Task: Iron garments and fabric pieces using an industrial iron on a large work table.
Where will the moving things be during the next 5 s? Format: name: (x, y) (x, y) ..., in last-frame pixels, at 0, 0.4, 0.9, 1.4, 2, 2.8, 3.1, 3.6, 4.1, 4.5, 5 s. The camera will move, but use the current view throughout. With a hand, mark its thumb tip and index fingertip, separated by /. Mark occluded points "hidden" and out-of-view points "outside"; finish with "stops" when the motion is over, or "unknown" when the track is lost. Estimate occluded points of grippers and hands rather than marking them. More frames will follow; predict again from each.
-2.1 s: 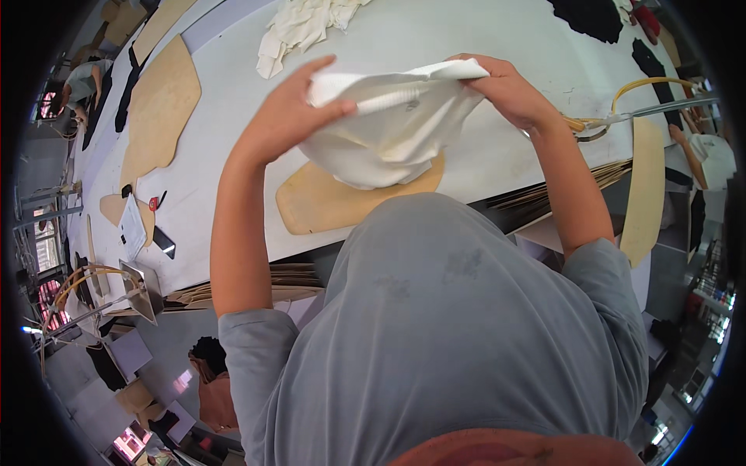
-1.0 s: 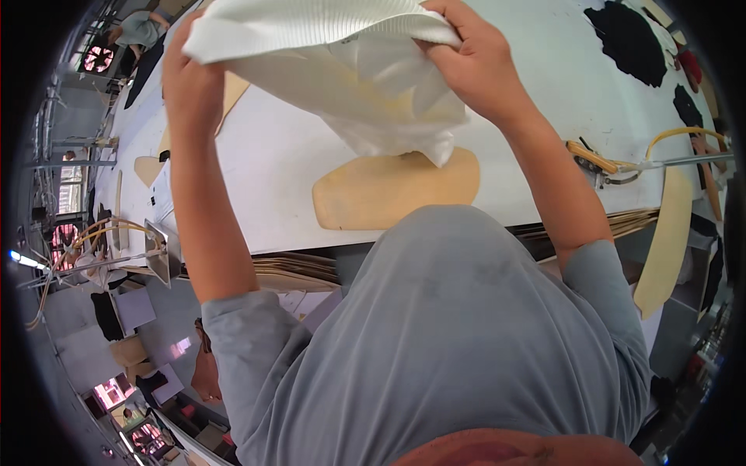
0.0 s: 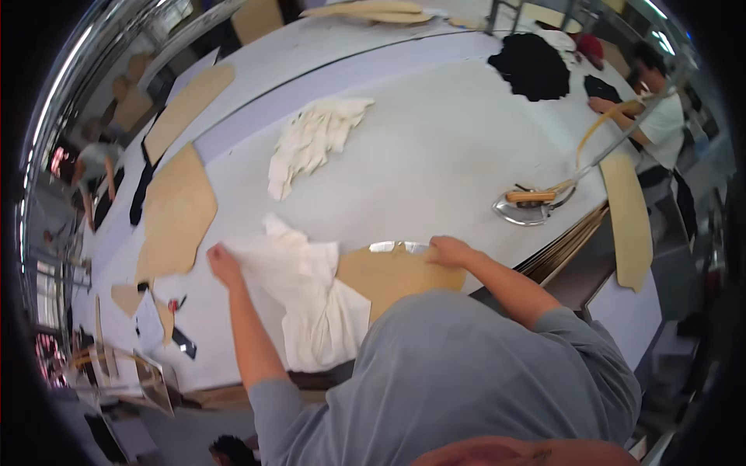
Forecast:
white knit shirt: (309, 291) (301, 288) (299, 298) (291, 307) (303, 303) (288, 242) (322, 216) (369, 218) (373, 226) (339, 259) (345, 248)
wooden sleeve board with foil tape: (396, 274) (446, 235) (446, 252) (401, 282) (363, 259) (299, 218) (321, 214) (362, 202) (364, 205) (354, 229) (376, 209)
left hand: (220, 242)/(221, 243) (352, 285)/(353, 279) (338, 273)/(322, 274) (311, 278)/(296, 274) (296, 285)/(297, 282) (400, 250)/(407, 229) (257, 235)/(272, 225) (322, 198)/(324, 203) (297, 189)/(298, 184) (360, 248)/(343, 228) (359, 242)/(354, 234)
right hand: (430, 261)/(435, 249) (490, 264)/(487, 258) (504, 276)/(503, 269) (466, 283)/(465, 278) unknown

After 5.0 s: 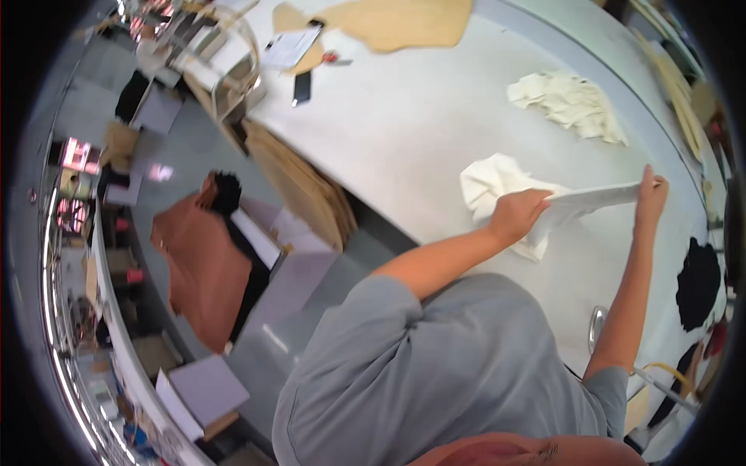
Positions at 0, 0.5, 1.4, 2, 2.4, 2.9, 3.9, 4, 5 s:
white knit shirt: (525, 192) (539, 205) (531, 224) (516, 221) (516, 221) (516, 221) (516, 221) (516, 221) (488, 213)
wooden sleeve board with foil tape: (571, 204) (574, 212) (531, 273) (531, 273) (531, 273) (531, 273) (531, 273) (531, 273) (516, 227)
steam iron with wooden handle: (598, 330) (598, 330) (598, 330) (592, 317) (564, 260) (506, 293) (565, 339) (565, 341) (524, 219)
left hand: (544, 204)/(545, 195) (534, 210)/(535, 201) (475, 286)/(492, 269) (473, 277)/(490, 248) (464, 259)/(476, 231) (532, 261)/(551, 251) (416, 242)/(445, 236) (417, 243)/(446, 236) (442, 202)/(443, 212)
right hand: (646, 166)/(647, 178) (645, 187)/(644, 198) (583, 320)/(596, 312) (601, 316)/(605, 315) (568, 258)/(575, 260) (491, 298)/(504, 302) (574, 343)/(583, 346) (574, 346)/(583, 349) (518, 211)/(523, 218)

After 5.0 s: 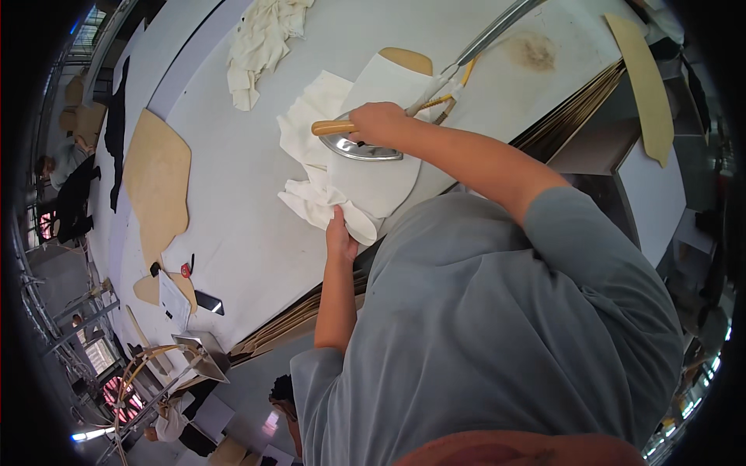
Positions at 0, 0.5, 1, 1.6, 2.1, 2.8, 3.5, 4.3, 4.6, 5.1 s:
white knit shirt: (356, 163) (353, 147) (353, 142) (343, 147) (274, 132) (334, 134) (302, 125) (292, 119) (243, 127) (325, 97)
wooden sleeve board with foil tape: (379, 134) (379, 133) (379, 129) (416, 127) (241, 158) (345, 194) (412, 99) (345, 126) (251, 115) (317, 87)
steam iron with wooden handle: (359, 140) (414, 64) (509, 75) (546, 42) stops
left hand: (334, 208)/(348, 205) (333, 225)/(326, 220) (329, 137)/(326, 142) (394, 155)/(386, 158) (265, 139)/(235, 135) (325, 241)/(334, 239) (336, 157)/(334, 157) (206, 168)/(213, 163) (362, 84)/(353, 71) (282, 117)/(282, 121)
right hand: (357, 133)/(369, 126) (412, 58)/(424, 59) (506, 73)/(504, 55) (421, 117)/(415, 110) (331, 90)/(325, 87) (391, 154)/(377, 129) (482, 49)/(459, 41) (457, 106)/(447, 99) (388, 105)/(374, 91) (355, 43)/(347, 33)

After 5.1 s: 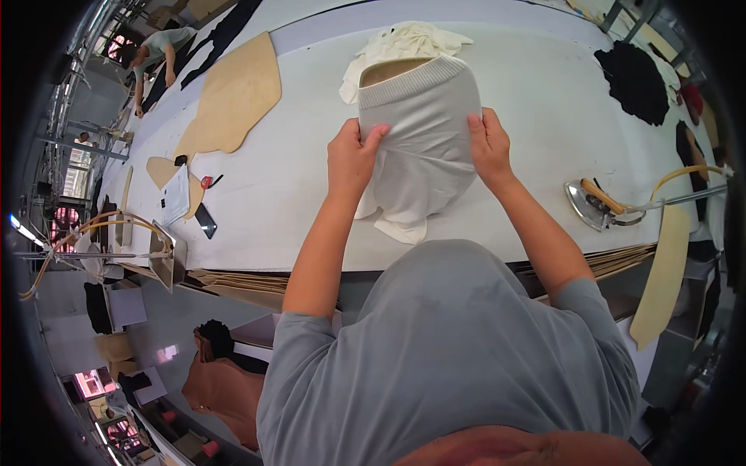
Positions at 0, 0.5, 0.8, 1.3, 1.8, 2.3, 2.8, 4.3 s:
white knit shirt: (417, 146) (414, 149) (417, 154) (418, 164) (414, 156) (409, 169) (347, 124) (386, 199)
wooden sleeve board with foil tape: (416, 134) (414, 137) (416, 140) (413, 141) (431, 138) (457, 143) (398, 105) (447, 214)
steam iron with wooden handle: (592, 205) (592, 205) (592, 205) (592, 205) (592, 205) (592, 205) (592, 205) (577, 206)
left hand: (378, 136)/(375, 138) (377, 117)/(372, 115) (362, 118)/(364, 104) (349, 112)/(350, 95) (397, 182)/(393, 162) (418, 189)/(417, 174) (331, 180)/(330, 158) (423, 255)/(410, 229)
right hand: (463, 124)/(462, 111) (458, 93)/(455, 85) (463, 94)/(459, 83) (442, 102)/(439, 79) (429, 62)/(446, 58) (488, 57)/(500, 62) (484, 32)/(482, 33) (583, 203)/(589, 187)

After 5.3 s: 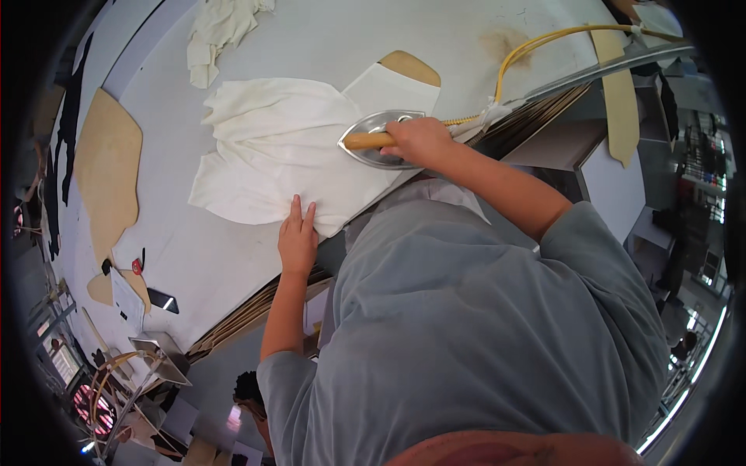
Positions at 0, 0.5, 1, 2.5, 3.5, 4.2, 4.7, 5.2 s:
white knit shirt: (297, 151) (297, 151) (321, 149) outside (318, 111) (348, 79) (347, 97) (323, 104)
wooden sleeve board with foil tape: (373, 130) (373, 130) (350, 132) outside (338, 137) (362, 116) (250, 209) (221, 173)
steam iron with wooden handle: (382, 140) (454, 68) (397, 63) (500, 59) (512, 49) stops
right hand: (387, 150)/(402, 136) (470, 62)/(466, 45) (395, 55)/(403, 51) (501, 54)/(505, 46) (363, 122)/(359, 114) (411, 114)/(401, 84) (355, 84)/(340, 73) (301, 51)/(294, 57)

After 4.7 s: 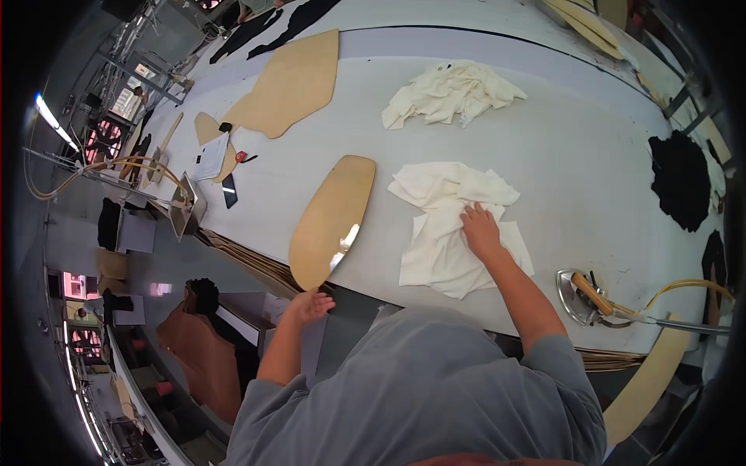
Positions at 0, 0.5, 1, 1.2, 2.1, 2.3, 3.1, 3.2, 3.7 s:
white knit shirt: (455, 227) (427, 220) (309, 98) (302, 110) stops
wooden sleeve board with foil tape: (333, 221) (341, 187) (341, 187) (349, 178) (521, 241) (521, 241) (526, 293) (528, 295) (509, 277)
white knit shirt: hidden hidden hidden (437, 74) (457, 201) (417, 211) (368, 206) (367, 206) (356, 183)
left hand: (324, 290)/(331, 297) (350, 224)/(359, 222) (242, 58)/(243, 54) (338, 88)/(341, 84) (384, 241)/(389, 237) (313, 210)/(317, 205) (375, 233)/(374, 220) (379, 231)/(379, 221) (390, 216)/(391, 209)
right hand: (462, 226)/(461, 210) (419, 193)/(415, 192) (324, 48)/(325, 33) (340, 202)/(335, 185) (444, 246)/(449, 242) (398, 251)/(406, 250) (538, 344)/(555, 340) (540, 347)/(551, 347) (524, 335)/(523, 332)

